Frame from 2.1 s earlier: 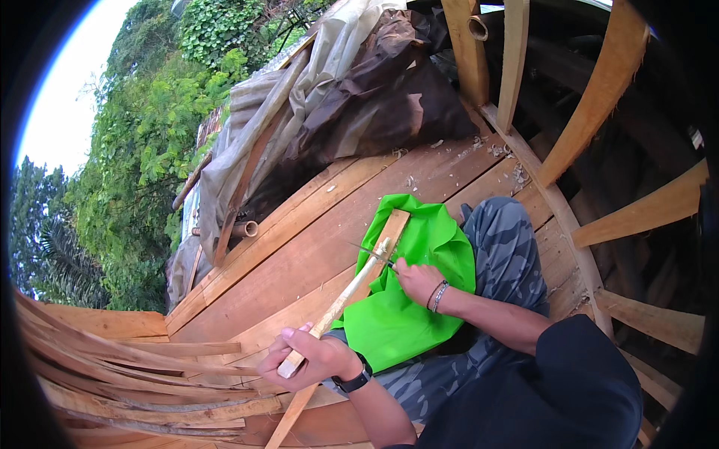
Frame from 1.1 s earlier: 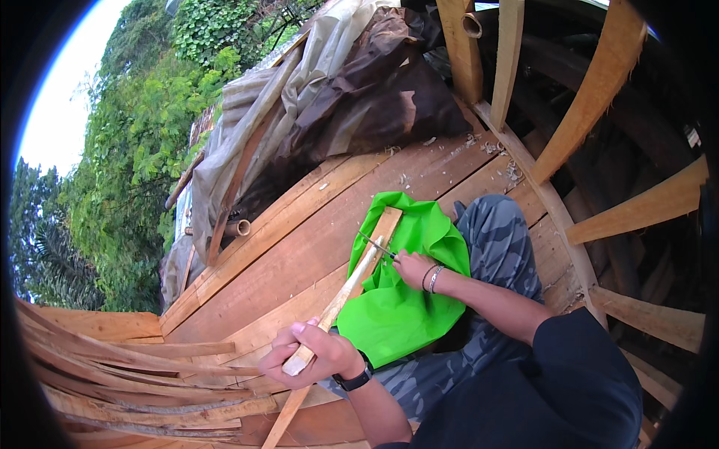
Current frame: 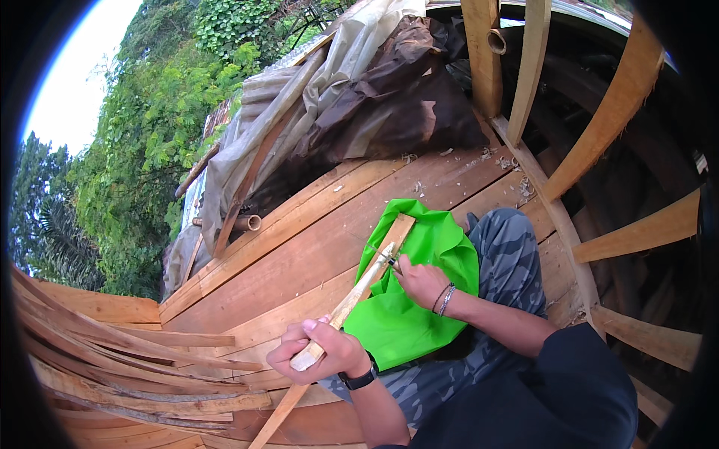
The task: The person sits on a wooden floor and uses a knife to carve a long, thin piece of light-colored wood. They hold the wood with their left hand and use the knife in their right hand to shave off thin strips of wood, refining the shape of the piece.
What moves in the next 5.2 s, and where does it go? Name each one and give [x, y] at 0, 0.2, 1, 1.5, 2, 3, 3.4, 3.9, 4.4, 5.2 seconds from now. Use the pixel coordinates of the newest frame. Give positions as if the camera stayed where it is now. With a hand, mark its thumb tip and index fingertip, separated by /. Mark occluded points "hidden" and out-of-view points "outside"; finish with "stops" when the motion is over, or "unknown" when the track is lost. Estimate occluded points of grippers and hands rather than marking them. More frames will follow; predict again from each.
long pale carved wooden stick: [348, 303] [351, 299] [362, 306] [373, 310] [361, 312] [348, 304] [353, 304] [349, 303] [355, 303] [343, 305]
curved knife with wooden handle: [393, 263] [403, 263] [401, 264] [407, 267] [411, 244] [401, 264] [400, 268] [404, 266] [403, 266] [385, 276]
left hand: [301, 318]/[300, 341] [300, 314]/[300, 338] [325, 337]/[314, 356] [342, 356]/[332, 371] [319, 357]/[314, 371] [292, 337]/[295, 355] [289, 344]/[296, 359] [268, 351]/[276, 361] [272, 352]/[283, 363] [258, 353]/[269, 363]
right hand: [401, 272]/[406, 267] [407, 269]/[414, 263] [411, 274]/[419, 270] [411, 275]/[418, 272] [409, 253]/[414, 258] [410, 275]/[414, 271] [403, 282]/[410, 279] [410, 272]/[416, 270] [409, 272]/[415, 270] [396, 288]/[404, 281]

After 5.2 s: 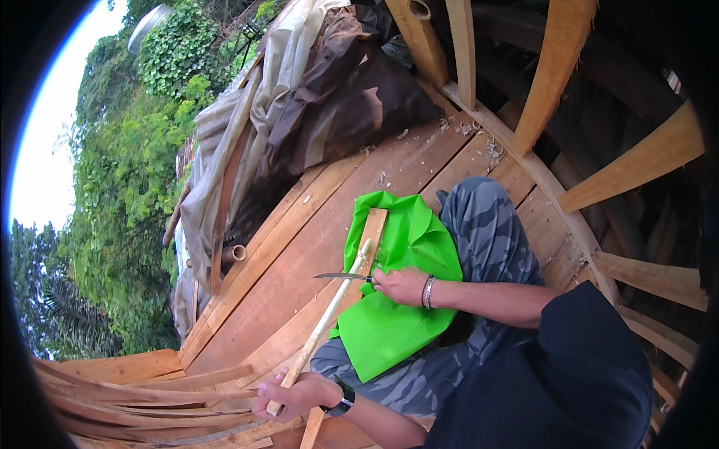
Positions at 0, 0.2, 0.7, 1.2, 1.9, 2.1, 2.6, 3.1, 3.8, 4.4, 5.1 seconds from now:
curved knife with wooden handle: [368, 278] [362, 289] [379, 266] [383, 261] [362, 280] [379, 262] [366, 284] [379, 264] [372, 271] [389, 263] [377, 274]
left hand: [254, 385]/[268, 392] [254, 389]/[270, 396] [255, 382]/[270, 389] [261, 378]/[275, 387] [262, 379]/[275, 388] [262, 380]/[274, 388] [261, 377]/[273, 386] [257, 377]/[268, 384] [277, 373]/[281, 386] [291, 377]/[294, 387] [302, 375]/[304, 386]
right hand: [382, 287]/[389, 278] [372, 299]/[378, 291] [381, 279]/[389, 273] [387, 272]/[396, 266] [378, 280]/[387, 274] [385, 268]/[394, 264] [374, 296]/[385, 287] [381, 276]/[390, 270] [381, 281]/[390, 274] [393, 272]/[402, 267] [387, 277]/[397, 271]

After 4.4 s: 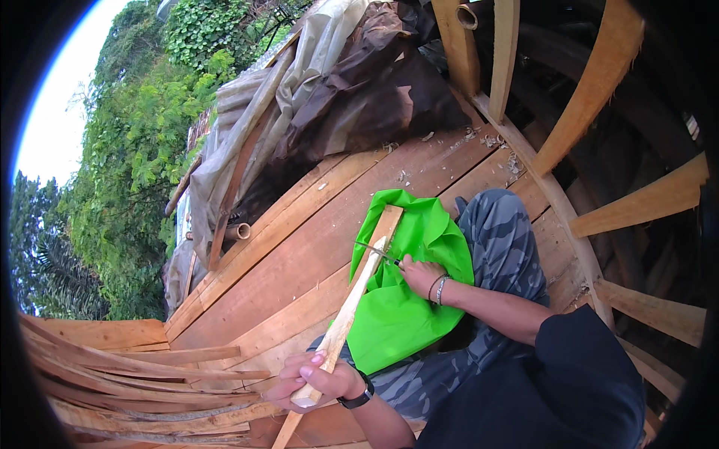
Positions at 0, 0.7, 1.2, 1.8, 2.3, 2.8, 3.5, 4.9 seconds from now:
long pale carved wooden stick: [346, 313] [349, 316] [345, 316] [330, 310] [320, 299] [313, 288] [310, 294] [335, 301]
curved knife with wooden handle: [397, 263] [383, 271] [375, 280] [397, 264] [394, 261] [377, 263] [366, 271] [392, 258]
left hand: [297, 367]/[297, 378] [309, 366]/[307, 378] [299, 368]/[301, 378] [262, 353]/[277, 367] [241, 332]/[254, 350] [248, 315]/[244, 303] [237, 326]/[254, 325] [287, 348]/[292, 345]
right hand: [400, 272]/[409, 268] [394, 276]/[403, 272] [388, 285]/[398, 279] [397, 278]/[407, 272] [394, 272]/[402, 268] [384, 276]/[393, 269] [377, 281]/[387, 274] [393, 271]/[404, 266]

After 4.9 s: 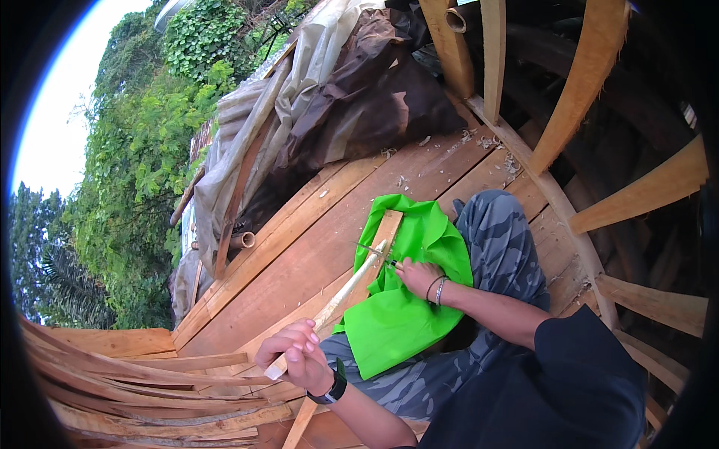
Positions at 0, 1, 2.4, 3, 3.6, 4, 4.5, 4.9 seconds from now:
long pale carved wooden stick: [334, 304] [337, 309] [357, 334] [354, 338] [348, 340] [346, 341] [354, 343] [357, 338]
curved knife with wooden handle: [392, 263] [391, 260] [387, 240] [378, 249] [379, 229] [399, 248] [411, 290] [422, 292]
left hand: [288, 349]/[294, 346] [305, 356]/[309, 354] [363, 425]/[356, 417] [372, 429]/[366, 421] [359, 427]/[354, 420] [351, 420]/[349, 416] [363, 418]/[359, 412] [358, 421]/[351, 414]
right hand: [393, 275]/[404, 270] [391, 266]/[399, 265] [382, 261]/[392, 254] [387, 264]/[387, 256] [379, 242]/[384, 245] [398, 254]/[398, 264] [408, 302]/[400, 293] [415, 285]/[415, 297]

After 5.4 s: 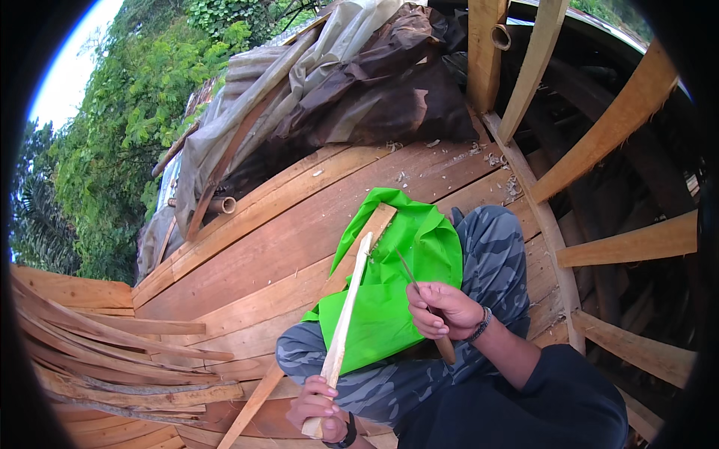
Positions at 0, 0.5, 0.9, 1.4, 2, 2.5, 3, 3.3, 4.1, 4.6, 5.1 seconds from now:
long pale carved wooden stick: [342, 329] [342, 330] [340, 331] [328, 326] [269, 268] [279, 285] [280, 287] [285, 281] stops
curved knife with wooden handle: [425, 302] [436, 313] [440, 310] [411, 295] [384, 257] [374, 263] [378, 263] [382, 255] [398, 228] [382, 252] [381, 256]
left hand: [332, 420]/[325, 411] [334, 420]/[325, 411] [334, 421]/[329, 409] [292, 417]/[297, 403] [190, 302]/[210, 289] [199, 330]/[221, 319] [211, 312]/[233, 306] [211, 315]/[231, 307] [211, 326]/[235, 313] [215, 322]/[237, 310] [218, 324]/[237, 310]
right hand: [423, 285]/[425, 307] [455, 303]/[453, 329] [446, 295]/[447, 322] [406, 306]/[397, 286] [386, 262]/[385, 259] [377, 267]/[381, 270] [381, 268]/[386, 270] [384, 262]/[387, 265] [393, 238]/[397, 245] [383, 260]/[392, 261] [381, 263]/[390, 264]

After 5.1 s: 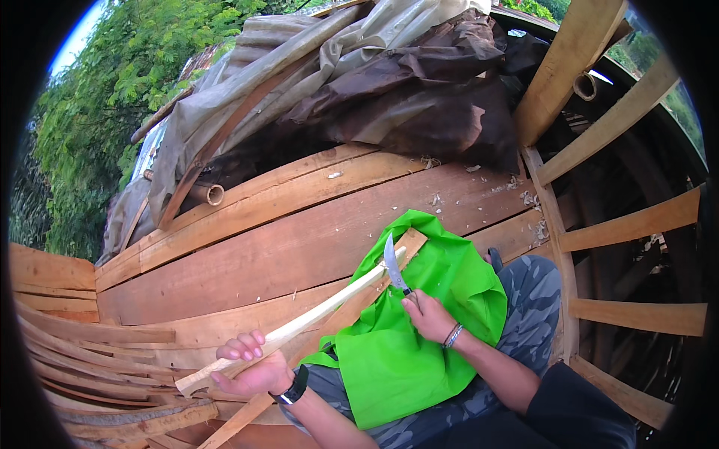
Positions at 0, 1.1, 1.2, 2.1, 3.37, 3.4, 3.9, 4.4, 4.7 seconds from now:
curved knife with wooden handle: [406, 290] [416, 277] [444, 257] [415, 284] [418, 282] [428, 272] [411, 294] [446, 262] [449, 260]
right hand: [406, 299]/[415, 300] [412, 289]/[422, 290] [429, 267]/[436, 272] [417, 297]/[428, 290] [421, 298]/[430, 288] [423, 294]/[433, 284] [418, 309]/[425, 299] [425, 293]/[434, 283] [429, 284]/[438, 275]

